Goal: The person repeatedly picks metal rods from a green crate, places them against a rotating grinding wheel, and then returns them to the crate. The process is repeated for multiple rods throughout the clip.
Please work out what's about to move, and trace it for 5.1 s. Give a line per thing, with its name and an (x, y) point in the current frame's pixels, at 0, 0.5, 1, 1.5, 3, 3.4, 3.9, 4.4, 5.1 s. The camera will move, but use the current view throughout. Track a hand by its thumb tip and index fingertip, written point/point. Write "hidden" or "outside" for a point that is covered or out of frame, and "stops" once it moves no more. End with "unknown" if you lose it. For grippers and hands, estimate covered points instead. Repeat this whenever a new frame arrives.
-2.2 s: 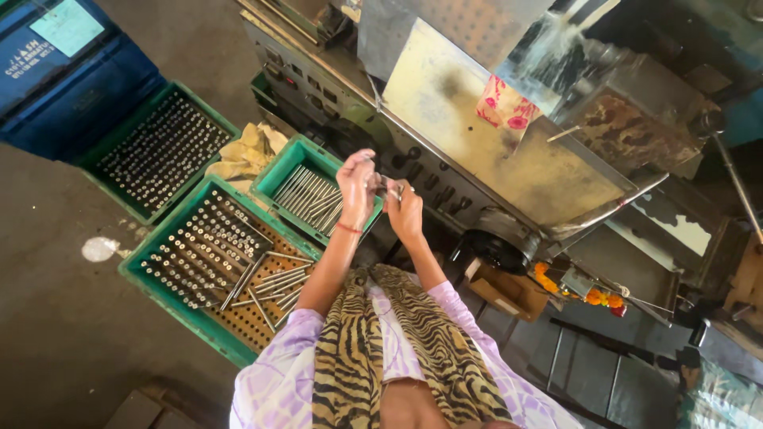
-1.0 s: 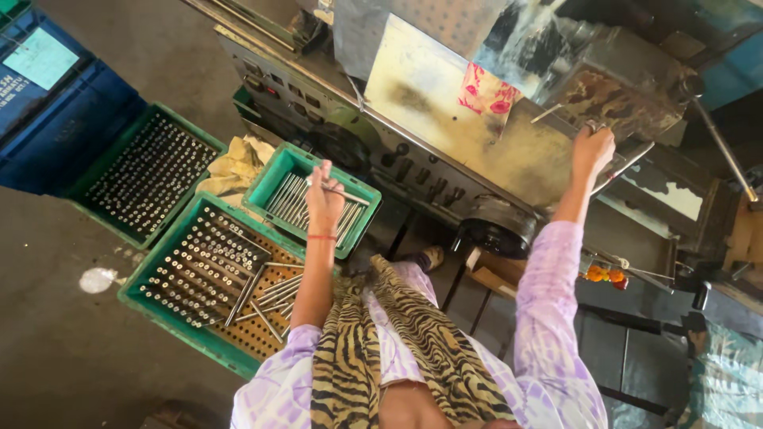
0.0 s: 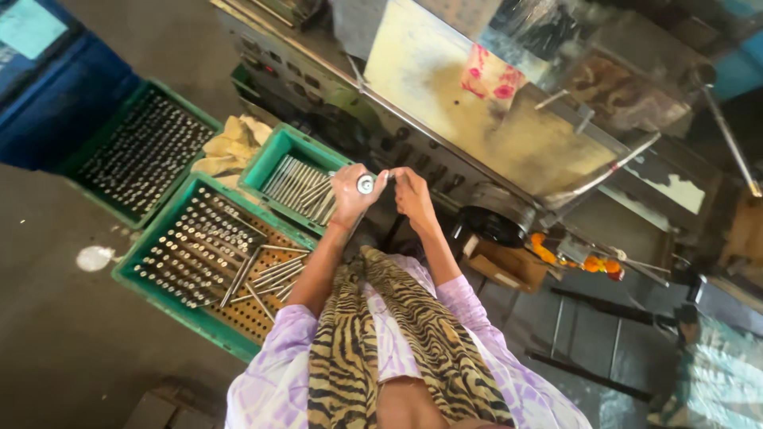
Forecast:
steel rod: (362, 197) (358, 188) (337, 207) hidden hidden hidden hidden hidden hidden
steel rod: (235, 282) (235, 282) (235, 282) (235, 282) (408, 205) (401, 197) (413, 209) (411, 223) (427, 207)
ring-shaped metal driving clamp: (366, 184) (355, 172) (441, 175) (437, 208) (413, 197) (407, 182) (420, 197) (434, 195) (440, 181)
small metal key wrench: (390, 175) hidden hidden hidden hidden (433, 198) (444, 213) (456, 225) (468, 204)
left hand: (382, 168)/(366, 183) (368, 164)/(364, 181) (338, 208)/(342, 201) (284, 224)/(272, 228) (423, 207)/(418, 190) (426, 190)/(418, 186) (439, 206)/(432, 203) (449, 205)/(446, 203) (461, 188)/(452, 189)
right hand: (399, 171)/(389, 177) (377, 176)/(378, 171) (462, 190)/(463, 187) (454, 223)/(457, 217) (444, 203)/(433, 201) (446, 195)/(433, 208) (444, 214)/(448, 212) (442, 242)/(443, 250) (466, 210)/(470, 231)

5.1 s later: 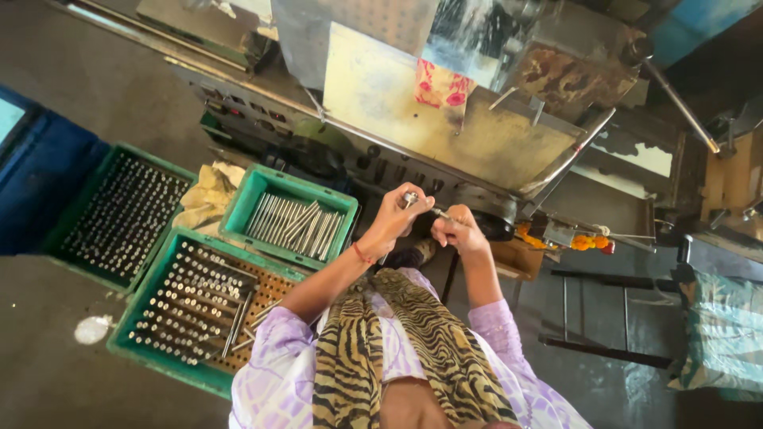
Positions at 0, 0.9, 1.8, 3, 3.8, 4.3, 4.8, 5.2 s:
long steel tailstock lever: (682, 106) (682, 106) (675, 100) (677, 93) (673, 96) (684, 87) (674, 96) (674, 96)
steel rod: (396, 229) (492, 18) outside outside outside outside outside hidden
steel rod: hidden hidden outside outside outside outside (468, 16) (368, 127)
ring-shaped metal driving clamp: (409, 198) outside outside outside outside outside outside hidden
ring-shaped metal driving clamp: hidden hidden outside outside outside outside (469, 6) (368, 124)
left hand: (430, 200)/(422, 203) outside outside outside outside outside (488, 12)/(481, 25) (384, 119)/(375, 127)
right hand: (440, 220)/(448, 240) (721, 96)/(725, 113) (729, 113)/(712, 133) (729, 113)/(713, 132) (713, 124)/(700, 141) (701, 126)/(716, 121) (557, 223)/(561, 229) (535, 221)/(532, 224)

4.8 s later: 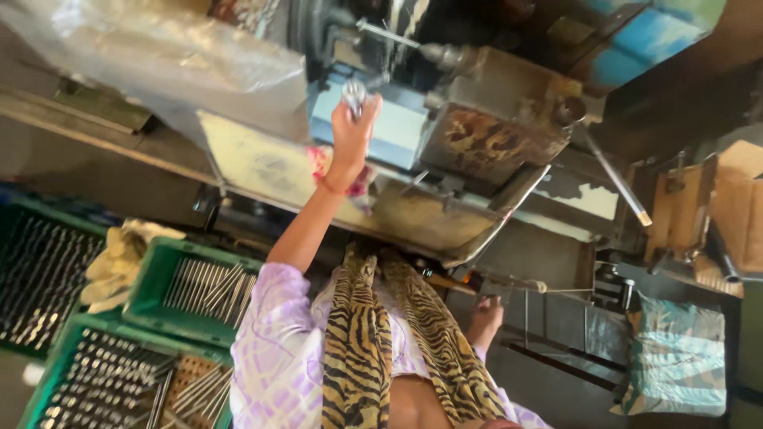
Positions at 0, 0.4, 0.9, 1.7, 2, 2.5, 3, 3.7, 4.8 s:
steel rod: (355, 102) (262, 218) (205, 291) (176, 319) (226, 320) hidden hidden hidden hidden
steel rod: hidden hidden (154, 407) (154, 407) (154, 407) (154, 407) (154, 407) (260, 343) (287, 347)
ring-shaped metal driving clamp: (354, 92) (261, 214) (204, 288) (171, 317) (191, 285) (268, 303) (270, 317) (250, 320) (286, 345)
left hand: (378, 98)/(372, 112) (279, 208)/(271, 215) (221, 270)/(217, 293) (181, 300)/(191, 301) (233, 305)/(232, 303) (205, 346)/(207, 346) (153, 388)/(152, 385) (259, 331)/(255, 308) (298, 365)/(286, 346)
right hand: (490, 285)/(496, 289) (466, 287)/(465, 287) (232, 285)/(233, 292) (189, 309)/(189, 301) (221, 293)/(222, 282) (288, 311)/(293, 300) (289, 323)/(292, 315) (281, 330)/(280, 318) (327, 327)/(323, 338)

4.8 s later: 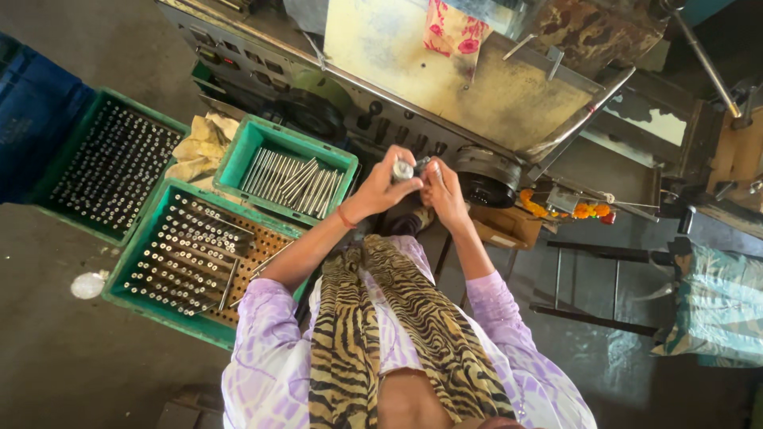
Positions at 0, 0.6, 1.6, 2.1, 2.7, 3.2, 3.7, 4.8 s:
long steel tailstock lever: (708, 66) (708, 66) (708, 66) (708, 66) (708, 66) (708, 66) outside outside
steel rod: (402, 175) (386, 193) (406, 200) (397, 190) (393, 83) outside outside outside
ring-shaped metal driving clamp: (403, 170) (398, 160) (421, 168) (411, 159) (401, 73) outside hidden outside
small metal key wrench: hidden (424, 173) (450, 191) (429, 181) hidden hidden hidden hidden
left hand: (420, 180)/(409, 162) (416, 168)/(409, 172) (437, 178)/(434, 174) (421, 163)/(422, 166) (413, 86)/(403, 72) outside outside outside
right hand: (440, 161)/(431, 178) (420, 174)/(432, 171) (448, 208)/(473, 209) (428, 195)/(441, 202) (599, 88)/(594, 98) (753, 55)/(750, 77) (748, 74)/(730, 101) (750, 73)/(731, 100)

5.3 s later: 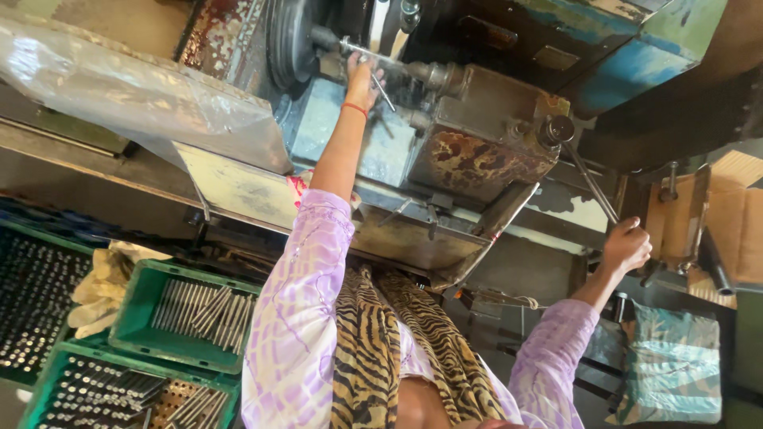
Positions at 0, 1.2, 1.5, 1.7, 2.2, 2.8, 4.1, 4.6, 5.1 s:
steel rod: (376, 55) (378, 69) (365, 64) (365, 62) (366, 60) (367, 64) (182, 323) (155, 362) (206, 354)
steel rod: (379, 87) (385, 67) (373, 59) (373, 56) (378, 57) (378, 57) hidden hidden hidden
ring-shaped metal driving clamp: (346, 45) (354, 48) (335, 53) (335, 52) (334, 50) (339, 43) (179, 317) (150, 362) (194, 312)
ring-shaped metal driving clamp: (361, 60) (364, 45) (345, 45) (345, 42) (347, 42) (347, 42) hidden hidden hidden
left hand: (378, 42)/(362, 32) (388, 43)/(367, 34) (372, 39)/(345, 31) (371, 38)/(344, 30) (370, 35)/(341, 28) (363, 24)/(350, 22) (194, 302)/(193, 324) (159, 336)/(163, 356) (217, 340)/(212, 343)
right hand: (640, 209)/(628, 228) (649, 205)/(636, 224) (649, 205)/(636, 226) (636, 214)/(623, 234) (625, 224)/(625, 233) (579, 271)/(603, 279) (219, 307)/(218, 317) (173, 352)/(171, 343) (225, 321)/(226, 312)

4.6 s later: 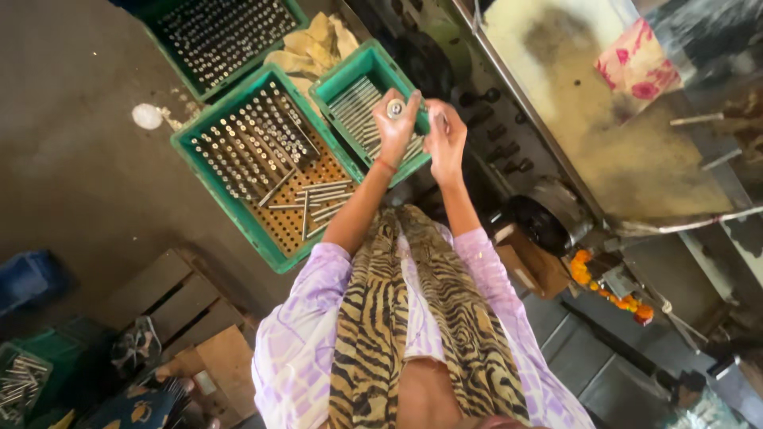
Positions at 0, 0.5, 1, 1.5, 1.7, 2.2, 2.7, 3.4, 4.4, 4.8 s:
steel rod: (395, 113) (401, 146) hidden hidden hidden hidden hidden hidden hidden hidden
steel rod: (278, 186) (278, 186) (275, 186) (331, 162) (378, 127) (447, 169) (480, 181) (490, 176) (483, 193) (422, 183)
ring-shaped metal driving clamp: (396, 108) (464, 89) (495, 169) (473, 168) (467, 159) (474, 141) (483, 179) (500, 175) (508, 181) (433, 155)
small metal key wrench: hidden hidden hidden hidden hidden hidden hidden (519, 201) (522, 211) (494, 218)
left hand: (420, 91)/(406, 112) (422, 139)/(414, 139) (280, 174)/(275, 164) (340, 159)/(338, 159) (363, 146)/(362, 139) (465, 157)/(474, 134) (493, 200)/(495, 181) (522, 191)/(514, 183) (526, 192)/(518, 191) (435, 140)/(424, 162)
right hand: (436, 108)/(426, 103) (485, 114)/(482, 110) (514, 186)/(512, 182) (491, 186)/(492, 182) (487, 176)/(489, 171) (497, 166)/(496, 157) (515, 184)/(492, 192) (523, 203)/(526, 198) (521, 224)/(515, 225) (483, 211)/(487, 216)

